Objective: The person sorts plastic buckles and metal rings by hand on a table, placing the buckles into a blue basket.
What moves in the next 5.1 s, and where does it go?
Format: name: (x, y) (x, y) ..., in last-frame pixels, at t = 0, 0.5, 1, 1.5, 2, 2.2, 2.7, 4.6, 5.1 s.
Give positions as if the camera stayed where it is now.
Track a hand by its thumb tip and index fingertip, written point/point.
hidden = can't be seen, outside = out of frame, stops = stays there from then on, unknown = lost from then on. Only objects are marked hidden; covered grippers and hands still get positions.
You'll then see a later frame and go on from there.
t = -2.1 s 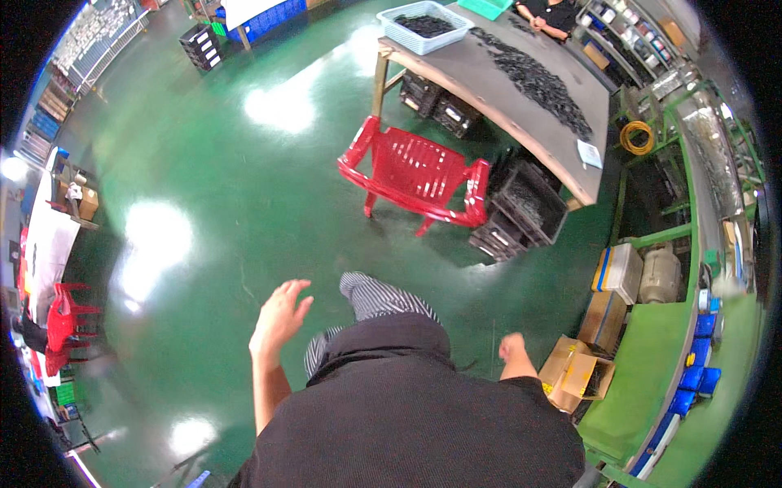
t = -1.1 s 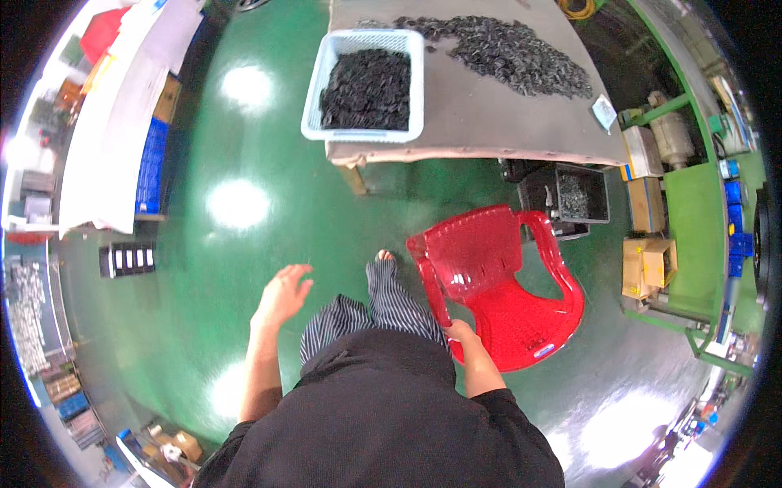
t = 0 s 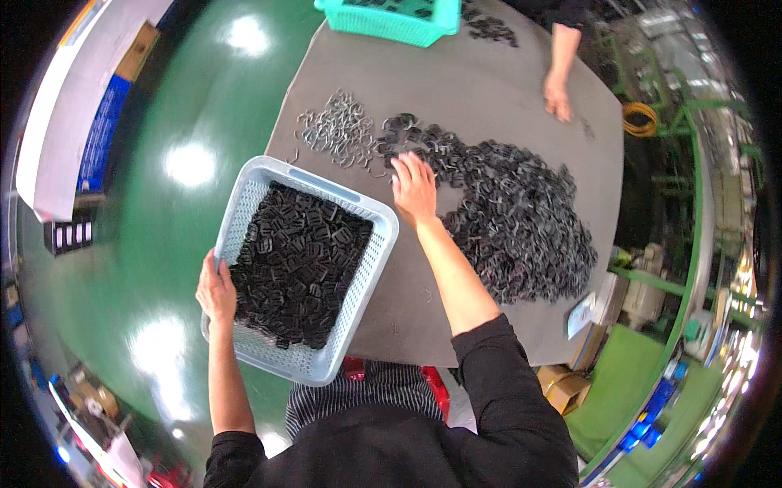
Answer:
light blue basket of buckles: (299, 268) (306, 252) (304, 254) (307, 256) (307, 263) (305, 261) (289, 263) (300, 256) (328, 253)
small pile of metal rings: (337, 128) (337, 128) (346, 123) (356, 167) (391, 257) (404, 289) (415, 282) stops
large pile of black buckles and rings: (513, 220) (481, 178) (481, 178) (481, 178) (481, 178) (481, 178) (503, 191) (514, 221) (524, 224)
left hand: (221, 262)/(212, 250) (228, 266)/(217, 255) (233, 275)/(228, 275) (225, 279)/(224, 279) (222, 279)/(221, 284) (221, 278)/(220, 284) (214, 272)/(214, 272) (349, 304)/(348, 262) (374, 296)/(382, 254)
right hand: (397, 180)/(397, 163) (360, 114)/(359, 95) (340, 180)/(322, 172) (334, 162)/(318, 154) (386, 243)/(363, 235) (405, 282)/(384, 277) (400, 128)/(404, 107) (393, 214)/(393, 189) (430, 216)/(426, 200)

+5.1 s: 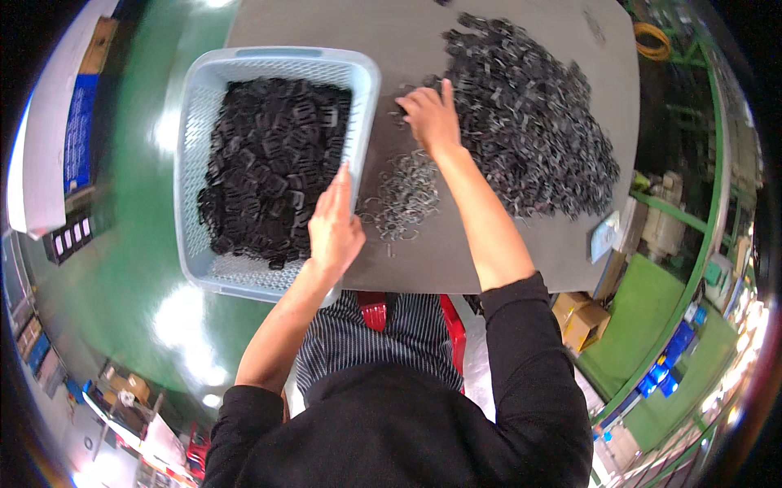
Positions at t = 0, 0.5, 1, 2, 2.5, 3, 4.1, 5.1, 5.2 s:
light blue basket of buckles: (275, 173) (263, 159) (265, 173) stops
large pile of black buckles and rings: (528, 122) (530, 131) (529, 129) (521, 90) (518, 77) (523, 90) (523, 84) (511, 70) (509, 68)
left hand: (345, 218)/(344, 164) (343, 201)/(336, 160) (501, 212)/(500, 167) (500, 116)/(505, 86) (486, 108)/(501, 66) (474, 88)/(464, 58) (562, 232)/(577, 231) (569, 183)/(576, 179) (566, 178)/(572, 173)
right hand: (410, 117)/(402, 100) (398, 90)/(397, 85) (536, 223)/(570, 196) (520, 134)/(552, 99) (532, 104)/(529, 88) (563, 111)/(554, 93) (617, 170)/(620, 167) (597, 139)/(597, 130) (595, 132)/(595, 123)

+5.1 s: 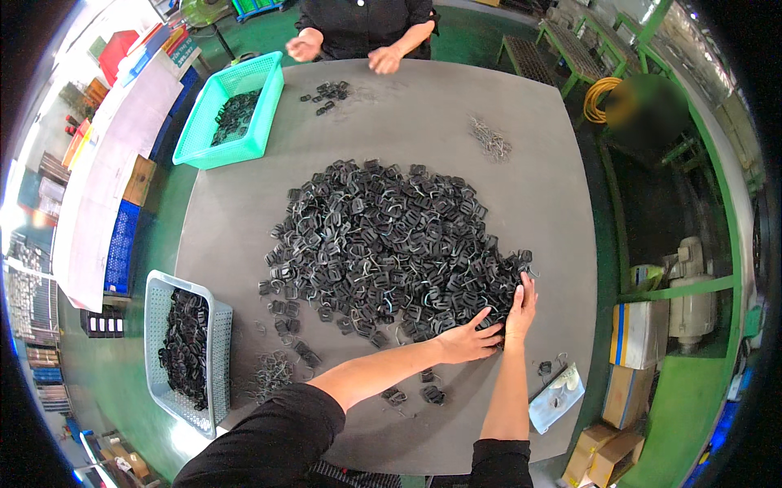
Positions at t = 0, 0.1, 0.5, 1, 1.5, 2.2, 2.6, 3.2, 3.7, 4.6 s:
red plastic chair: hidden hidden hidden hidden outside (395, 469) (343, 473) stops
single black buckle: (545, 367) (545, 367) (545, 367) (545, 367) (545, 367) (545, 367) (545, 367) (545, 367) (545, 351) hidden
left hand: (480, 356)/(494, 348) (473, 352)/(486, 343) (451, 366)/(467, 352) (363, 415)/(373, 399) (325, 452)/(340, 445) (327, 443)/(338, 436) (330, 449)/(336, 437) (324, 439)/(329, 433) (320, 437)/(327, 431) (278, 393)/(251, 377)
right hand: (520, 288)/(523, 274) (514, 281)/(516, 268) (507, 269)/(511, 259) (504, 269)/(514, 258) (429, 487)/(431, 485) outside/(410, 474) outside/(404, 485) (468, 403)/(486, 391) (551, 351)/(552, 344) (311, 342)/(315, 328)

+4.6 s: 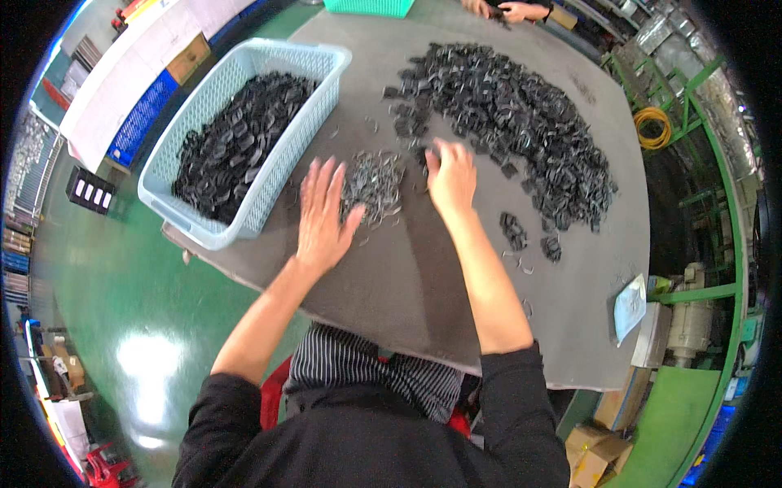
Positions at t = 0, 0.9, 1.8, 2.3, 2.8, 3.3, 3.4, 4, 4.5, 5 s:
small pile of metal rings: (373, 187) (377, 197) (368, 206) (378, 214) (372, 223) (372, 223) (372, 223) (416, 218) (506, 287) (559, 375)
left hand: (362, 208)/(342, 166) (375, 140)/(362, 120) (337, 197)/(317, 171) (362, 206)/(358, 178) (351, 196)/(346, 169) (347, 283)/(335, 212) (356, 287)/(343, 210) (427, 254)/(431, 177) (515, 313)/(535, 262) (557, 393)/(591, 358)
right hand: (426, 161)/(438, 144) (460, 159)/(471, 153) (392, 188)/(418, 165) (371, 192)/(371, 171) (518, 237)/(521, 217) (551, 276)/(569, 259) (522, 298)/(546, 280) (427, 199)/(433, 178) (525, 282)/(528, 258) (578, 369)/(584, 352)

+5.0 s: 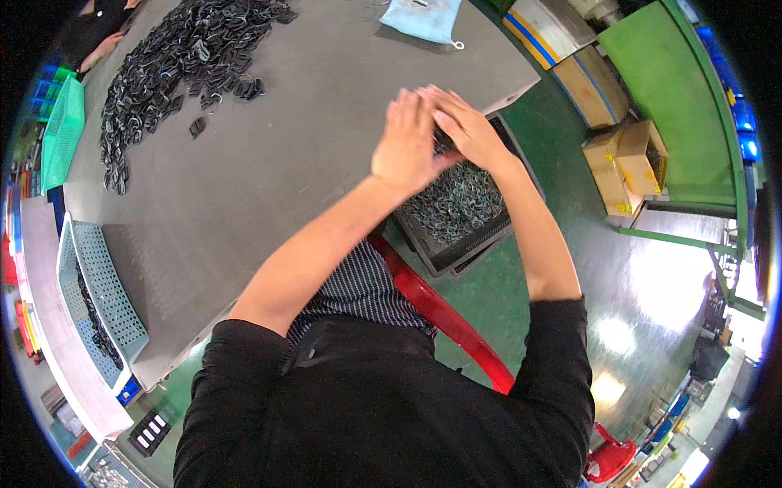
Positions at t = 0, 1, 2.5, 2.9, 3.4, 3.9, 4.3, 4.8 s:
handful of black buckles and rings: hidden hidden hidden hidden (188, 91) (165, 159) (180, 176) (163, 206)
left hand: (457, 158)/(434, 93) (228, 287)/(226, 282) (183, 250)/(160, 232) (258, 110)/(204, 82) (213, 103)/(182, 79) (162, 171)/(152, 153) (188, 178)/(176, 161) (136, 170)/(140, 162)
right hand: (438, 117)/(430, 96) (156, 265)/(146, 260) (480, 170)/(486, 164) (297, 14)/outside (191, 82)/(201, 64) (177, 108)/(180, 99) (207, 160)/(188, 144) (192, 100)/(189, 97)

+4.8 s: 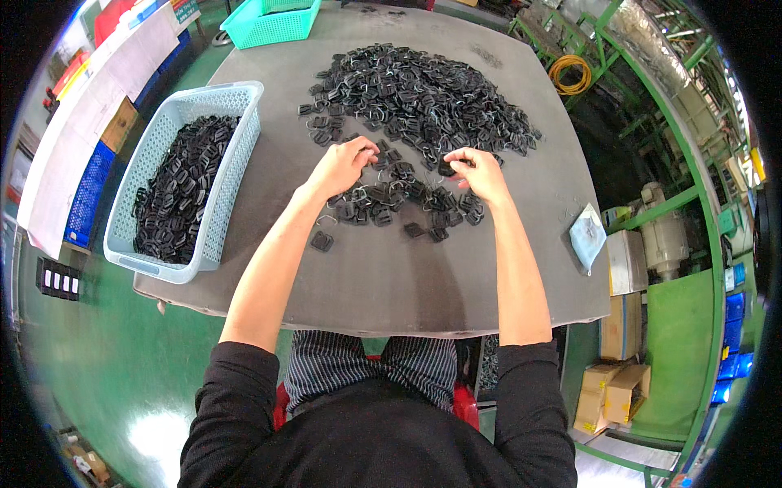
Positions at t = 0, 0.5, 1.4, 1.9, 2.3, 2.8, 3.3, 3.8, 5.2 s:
left hand: (369, 152)/(374, 149) (385, 147)/(372, 138) (276, 144)/(264, 133) (287, 130)/(280, 122) (300, 121)/(304, 121) (312, 118)/(312, 121) (340, 177)/(330, 169) (336, 189)/(330, 183) (286, 159)/(283, 156)
right hand: (451, 164)/(447, 158) (402, 149)/(415, 153) (322, 138)/(332, 133) (347, 137)/(356, 127) (354, 116)/(362, 120) (342, 131)/(351, 129) (368, 156)/(374, 155) (397, 158)/(397, 158) (339, 136)/(348, 140)

